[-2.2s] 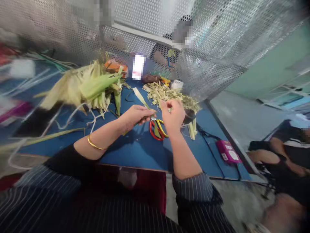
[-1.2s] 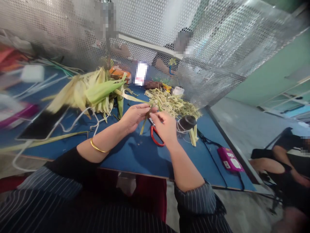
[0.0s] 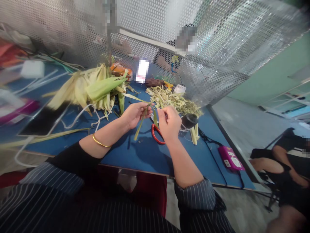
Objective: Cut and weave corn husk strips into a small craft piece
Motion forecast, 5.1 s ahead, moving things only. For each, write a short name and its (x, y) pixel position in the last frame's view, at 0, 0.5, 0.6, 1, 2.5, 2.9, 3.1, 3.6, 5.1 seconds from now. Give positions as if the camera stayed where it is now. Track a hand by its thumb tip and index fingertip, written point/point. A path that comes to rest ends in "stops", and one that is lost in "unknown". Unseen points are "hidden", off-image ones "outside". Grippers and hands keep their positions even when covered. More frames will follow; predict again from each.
woven corn husk strip piece: (149, 107) (149, 109) (151, 108) (156, 115) (149, 106) (151, 109) (150, 109) (152, 112) (142, 109)
left hand: (148, 105)/(153, 105) (154, 107)/(151, 110) (154, 104)/(153, 110) (160, 113)/(157, 118) (151, 107)/(154, 103) (152, 107)/(154, 109) (152, 107)/(153, 109) (157, 110)/(155, 115) unknown
right hand: (158, 110)/(159, 117) (153, 114)/(153, 120) (157, 109)/(154, 116) (159, 109)/(160, 114) (154, 112)/(154, 118) (152, 114)/(153, 119) (150, 116)/(153, 124) (156, 113)/(152, 111) (147, 119)/(146, 121)

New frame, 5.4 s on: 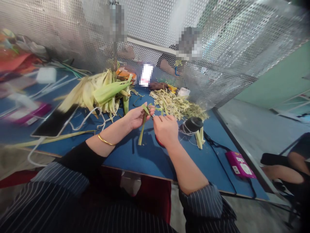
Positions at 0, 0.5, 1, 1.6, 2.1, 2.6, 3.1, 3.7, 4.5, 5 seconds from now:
woven corn husk strip piece: (146, 111) (146, 109) (150, 113) (156, 116) (157, 116) (159, 113) (154, 113) (159, 115) stops
left hand: (149, 103)/(154, 106) (147, 101)/(154, 106) (156, 105)/(158, 111) (161, 112)/(158, 118) (160, 116)/(161, 117) (163, 119)/(161, 117) (153, 110)/(151, 110) (159, 121)/(159, 121) (159, 117)/(158, 117) (157, 114)/(152, 112)
right hand: (155, 120)/(154, 123) (150, 122)/(146, 121) (152, 121)/(150, 121) (161, 116)/(162, 118) (164, 115)/(164, 117) (164, 114)/(165, 117) (159, 117)/(155, 114) (163, 113)/(161, 115) (160, 115)/(160, 119) (169, 120)/(162, 118)

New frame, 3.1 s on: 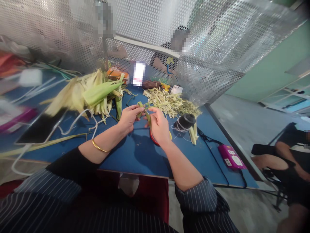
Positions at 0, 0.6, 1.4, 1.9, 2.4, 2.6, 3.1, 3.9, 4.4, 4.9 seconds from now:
woven corn husk strip piece: (147, 113) (152, 114) (151, 113) (151, 115) (151, 116) (152, 116) (151, 116) (152, 118) stops
left hand: (146, 109)/(143, 110) (152, 120)/(152, 120) (152, 116)/(151, 116) (150, 113)/(144, 111) (151, 116)/(145, 113) (151, 116)/(145, 113) (151, 118)/(146, 115) (151, 119)/(148, 116) (152, 121)/(150, 116) (153, 124)/(152, 118)
right hand: (151, 116)/(148, 113) (156, 112)/(154, 114) (152, 114)/(154, 118) (161, 118)/(155, 116) (171, 105)/(165, 106) (169, 106)/(164, 105) (156, 116)/(154, 115) (155, 119)/(153, 121) stops

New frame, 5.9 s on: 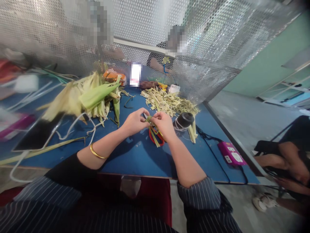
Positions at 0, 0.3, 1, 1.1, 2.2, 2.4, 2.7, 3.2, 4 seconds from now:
woven corn husk strip piece: (150, 120) (150, 120) (150, 119) (150, 119) (157, 135) (157, 130) (155, 124) (154, 122) (150, 115)
left hand: (150, 125)/(149, 118) (151, 126)/(150, 119) (150, 120)/(149, 119) (151, 121)/(150, 121) (155, 140)/(156, 143) (156, 135)/(155, 138) (155, 130)/(152, 133) (156, 128)/(152, 132) (153, 119)/(150, 122)
right hand: (150, 119)/(154, 119) (151, 120)/(153, 118) (153, 118)/(154, 118) (153, 118)/(153, 118) (169, 104)/(167, 109) (166, 105)/(165, 107) (155, 113)/(156, 120) (155, 112)/(152, 116) (158, 112)/(153, 112)

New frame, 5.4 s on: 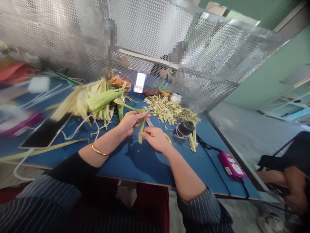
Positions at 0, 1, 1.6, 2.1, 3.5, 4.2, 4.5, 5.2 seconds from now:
woven corn husk strip piece: (145, 115) (147, 117) (153, 126) (156, 127) (156, 130) (157, 128) (153, 126) (151, 115)
left hand: (147, 114)/(148, 115) (149, 113)/(147, 119) (156, 123)/(153, 128) (157, 124)/(156, 131) (158, 123)/(157, 134) (159, 128)/(156, 135) (156, 123)/(154, 129) (151, 116)/(153, 115)
right hand: (141, 132)/(147, 139) (154, 121)/(152, 127) (155, 119)/(154, 122) (162, 116)/(163, 118) (161, 115)/(155, 124) (156, 119)/(155, 124) (156, 120)/(153, 121) (162, 118)/(160, 120)

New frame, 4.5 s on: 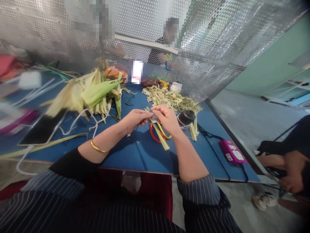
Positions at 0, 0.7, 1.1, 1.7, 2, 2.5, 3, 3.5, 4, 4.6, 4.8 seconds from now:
woven corn husk strip piece: (152, 116) (149, 105) (148, 108) (143, 108) (148, 108) (146, 109) (152, 114) (153, 117) (155, 118) (155, 123) (155, 123)
left hand: (155, 113)/(153, 120) (149, 106)/(151, 106) (150, 109)/(152, 109) (148, 107)/(149, 108) (151, 109)/(147, 113) (148, 102)/(150, 110) (152, 110)/(153, 116) (157, 117)/(152, 123) (156, 116)/(157, 123) (157, 126)/(152, 131) (158, 125)/(154, 130)
right hand: (155, 110)/(152, 112) (161, 108)/(159, 111) (147, 116)/(148, 121) (147, 116)/(147, 119) (152, 113)/(152, 114) (153, 113)/(155, 119) (155, 109)/(152, 112) (153, 111)/(157, 117) (160, 107)/(158, 111) (151, 113)/(153, 116) (152, 112)/(152, 115)

